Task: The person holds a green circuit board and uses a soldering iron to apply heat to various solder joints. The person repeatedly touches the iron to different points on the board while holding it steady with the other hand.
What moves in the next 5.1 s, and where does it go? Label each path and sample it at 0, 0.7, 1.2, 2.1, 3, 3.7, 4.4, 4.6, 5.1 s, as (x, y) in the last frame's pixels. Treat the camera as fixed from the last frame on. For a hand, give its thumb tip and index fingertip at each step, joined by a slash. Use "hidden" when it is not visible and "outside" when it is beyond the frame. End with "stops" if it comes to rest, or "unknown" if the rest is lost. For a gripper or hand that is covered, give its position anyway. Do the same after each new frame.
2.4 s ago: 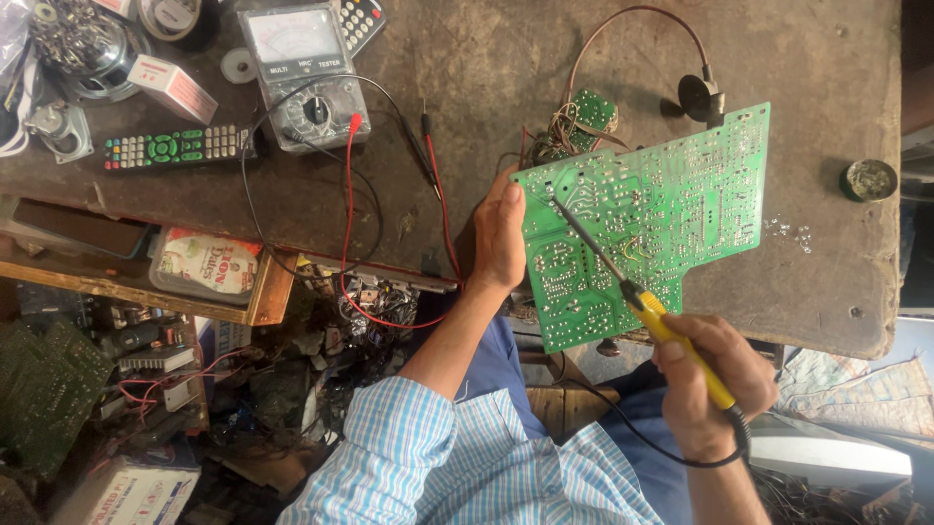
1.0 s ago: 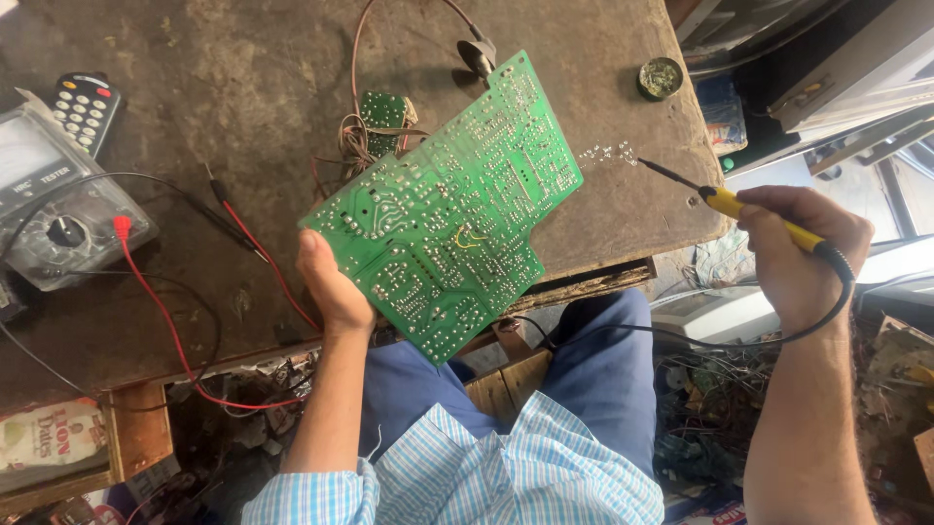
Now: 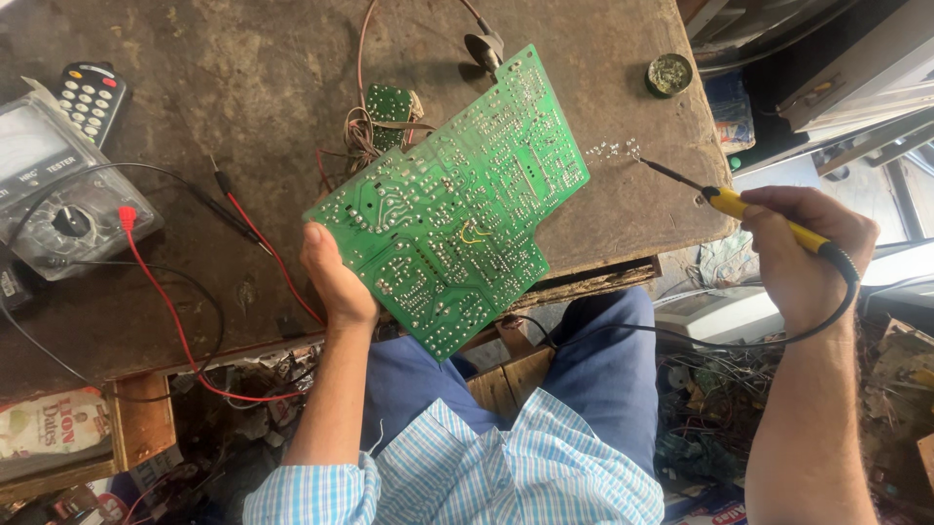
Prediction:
large green circuit board: (460, 211) (460, 209) (466, 202) (476, 185) stops
yellow-handled soldering iron: (733, 204) (730, 205) (740, 201) (555, 214) (545, 225) (527, 269) (496, 297) (489, 300) (486, 302)
left hand: (303, 227)/(353, 193) (303, 225)/(351, 196) (318, 212)/(352, 210) (335, 200)/(371, 176) (335, 201)/(373, 176) (341, 199)/(374, 169) stops
right hand: (760, 211)/(753, 201) (758, 210)/(752, 203) (776, 220)/(769, 203) (600, 210)/(582, 211) (590, 227)/(580, 223) (553, 283)/(550, 269) (516, 322)/(518, 300) (513, 326)/(511, 302) (506, 330)/(503, 307)

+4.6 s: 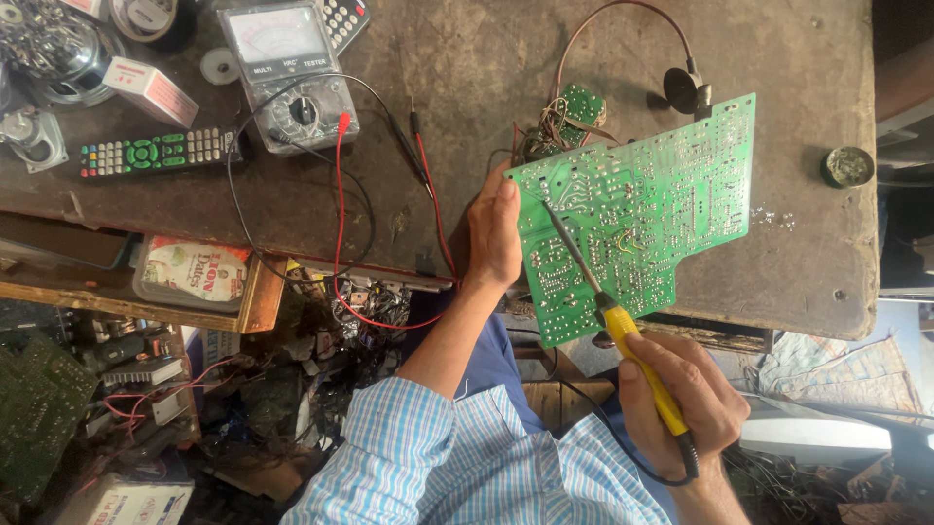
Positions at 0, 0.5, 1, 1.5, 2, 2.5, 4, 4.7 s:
large green circuit board: (630, 216) (630, 216) (632, 216) (633, 217) (634, 222) (636, 216) (588, 232) (592, 232)
yellow-handled soldering iron: (617, 322) (614, 323) (656, 298) (694, 245) (715, 156) (836, 140) (860, 308) (860, 312)
left hand: (506, 181)/(535, 168) (507, 180)/(536, 167) (509, 179)/(537, 168) (507, 182)/(534, 173) (514, 184)/(537, 168) (510, 182)/(537, 166) (454, 196)/(493, 182) (459, 197)/(497, 182)
right hand: (632, 354)/(640, 333) (623, 356)/(633, 333) (687, 322)/(682, 306) (739, 251)/(728, 250) (775, 147)/(755, 142) (879, 162)/(848, 152) (884, 330)/(884, 317) (888, 338)/(886, 322)

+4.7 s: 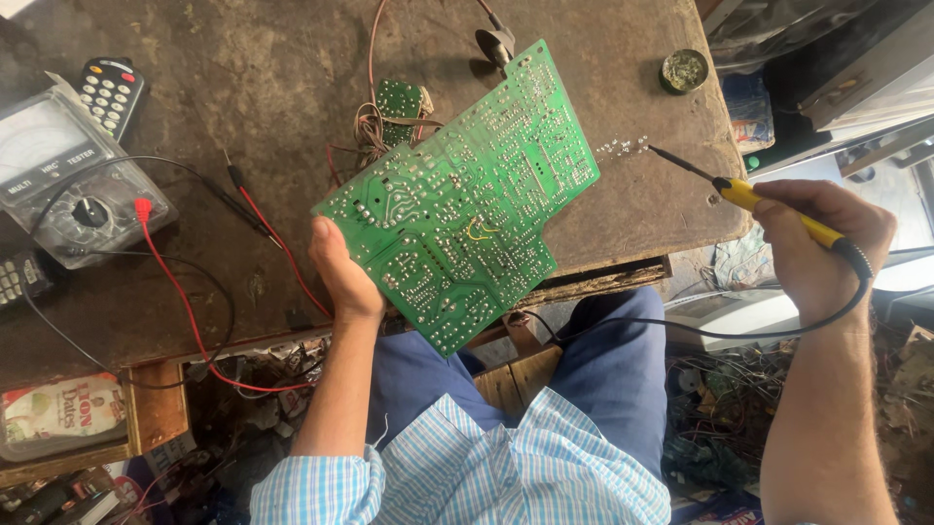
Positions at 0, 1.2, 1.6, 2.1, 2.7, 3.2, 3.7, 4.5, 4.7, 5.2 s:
large green circuit board: (470, 206) (491, 181) (492, 180) (489, 182) (488, 181) (485, 182) (488, 181) stops
yellow-handled soldering iron: (741, 194) (599, 244) (551, 249) (550, 252) (538, 273) (523, 285) (506, 290) (552, 242) (574, 199) (577, 173)
left hand: (313, 221)/(361, 189) (347, 189)/(383, 175) (350, 195)/(384, 169) (345, 195)/(383, 168) (344, 195)/(381, 167) (342, 197)/(381, 169) (349, 189)/(384, 166) (350, 189)/(389, 171) (349, 188)/(389, 169) (355, 185)/(392, 165)
right hand: (771, 211)/(765, 196) (642, 260)/(635, 256) (590, 263)/(584, 253) (592, 258)/(578, 255) (574, 290)/(568, 275) (543, 303)/(549, 289) (529, 315)/(526, 293) (590, 256)/(585, 250) (613, 194)/(599, 196) (619, 180)/(610, 175)

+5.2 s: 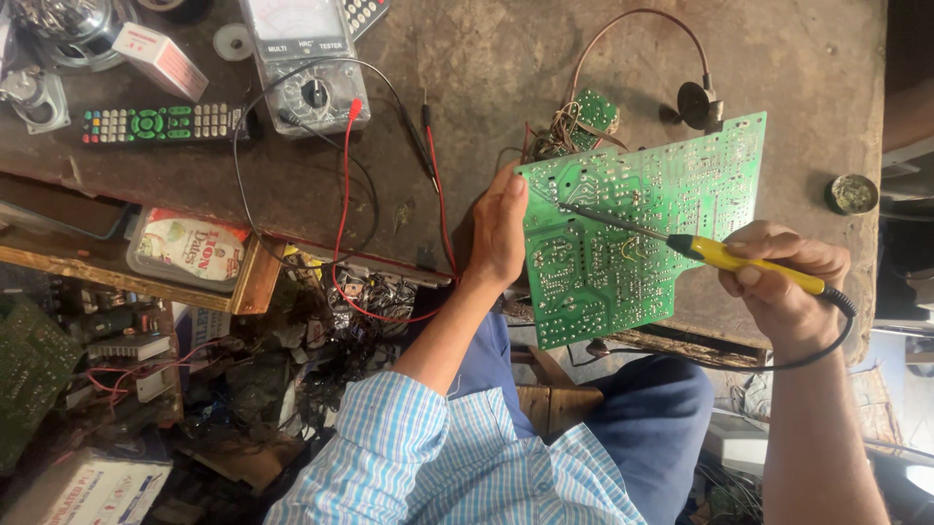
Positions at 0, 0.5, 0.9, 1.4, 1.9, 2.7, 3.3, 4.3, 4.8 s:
large green circuit board: (638, 225) (639, 225) (640, 225) (639, 223) (639, 225) (603, 235) (635, 226) stops
yellow-handled soldering iron: (709, 251) (707, 244) (708, 241) (707, 237) (705, 236) (900, 288) (687, 280) (673, 305) (645, 319)
left hand: (515, 177)/(544, 173) (516, 177)/(544, 174) (516, 179)/(545, 175) (514, 179)/(545, 176) (515, 177)/(544, 178) (486, 176)/(504, 197) (509, 180)/(540, 179) stops
right hand: (750, 273)/(742, 266) (754, 255)/(745, 247) (755, 246)/(741, 243) (750, 237)/(738, 237) (757, 246)/(746, 242) (924, 314)/(915, 297) (733, 299)/(722, 292) (703, 326)/(703, 318) (659, 344)/(667, 332)

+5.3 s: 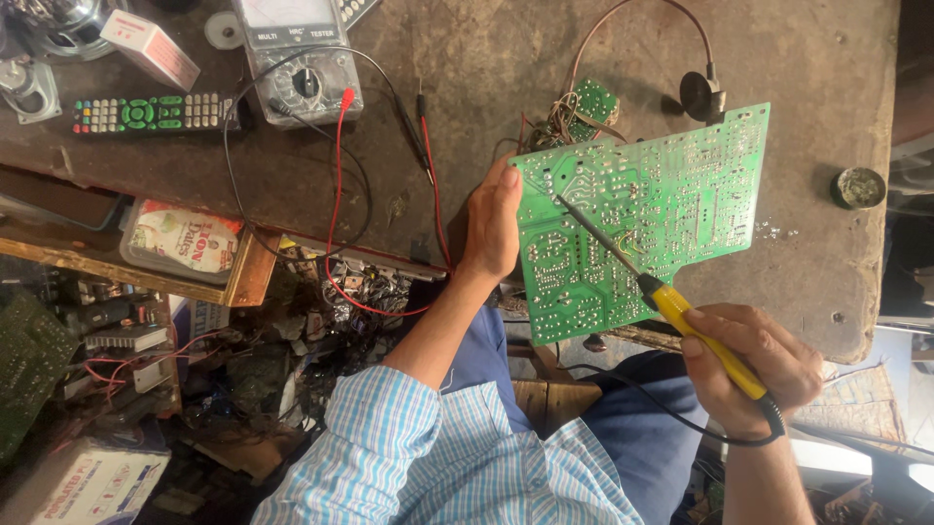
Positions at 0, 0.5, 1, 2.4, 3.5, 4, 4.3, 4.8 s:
yellow-handled soldering iron: (668, 303) (681, 273) (629, 317) (639, 311) (733, 333) (891, 406) (913, 370) (869, 372)
left hand: (509, 169)/(540, 167) (506, 170)/(539, 167) (496, 169)/(526, 170) (502, 169)/(531, 172) (519, 163)/(545, 172) (532, 168)/(556, 157) (521, 169)/(531, 148) (535, 246)/(501, 167)
right hand: (690, 327)/(703, 317) (728, 277)/(712, 283) (650, 342)/(653, 327) (672, 336)/(664, 317) (770, 375)/(759, 350) (914, 462)/(895, 440) outside/(933, 395) (883, 410)/(896, 395)

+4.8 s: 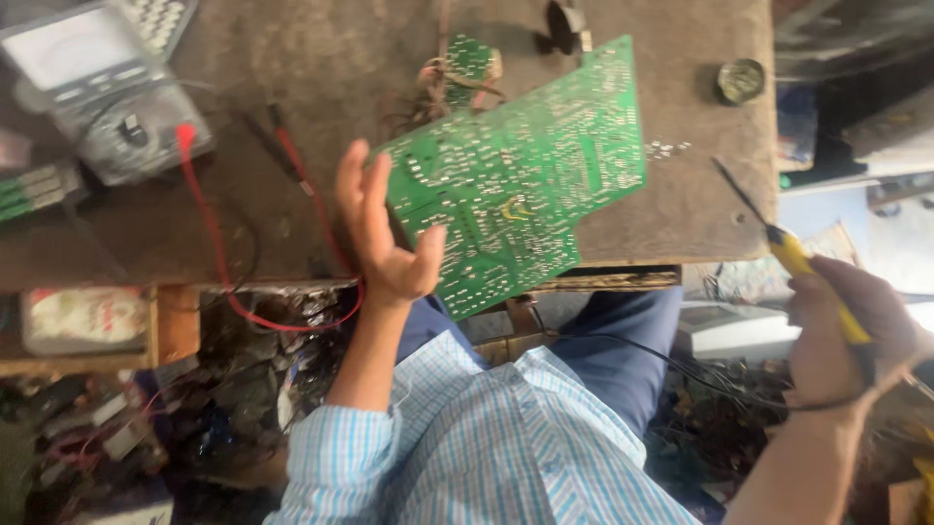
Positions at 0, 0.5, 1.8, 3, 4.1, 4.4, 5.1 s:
yellow-handled soldering iron: (794, 258) (753, 225) (800, 232) (590, 247) (610, 237) (597, 233) (590, 233)
right hand: (811, 291)/(820, 274) (772, 241)/(772, 238) (825, 260)/(822, 245) (625, 263)/(624, 255) (648, 255)/(646, 248) (630, 250)/(630, 237) (623, 246)/(622, 233)

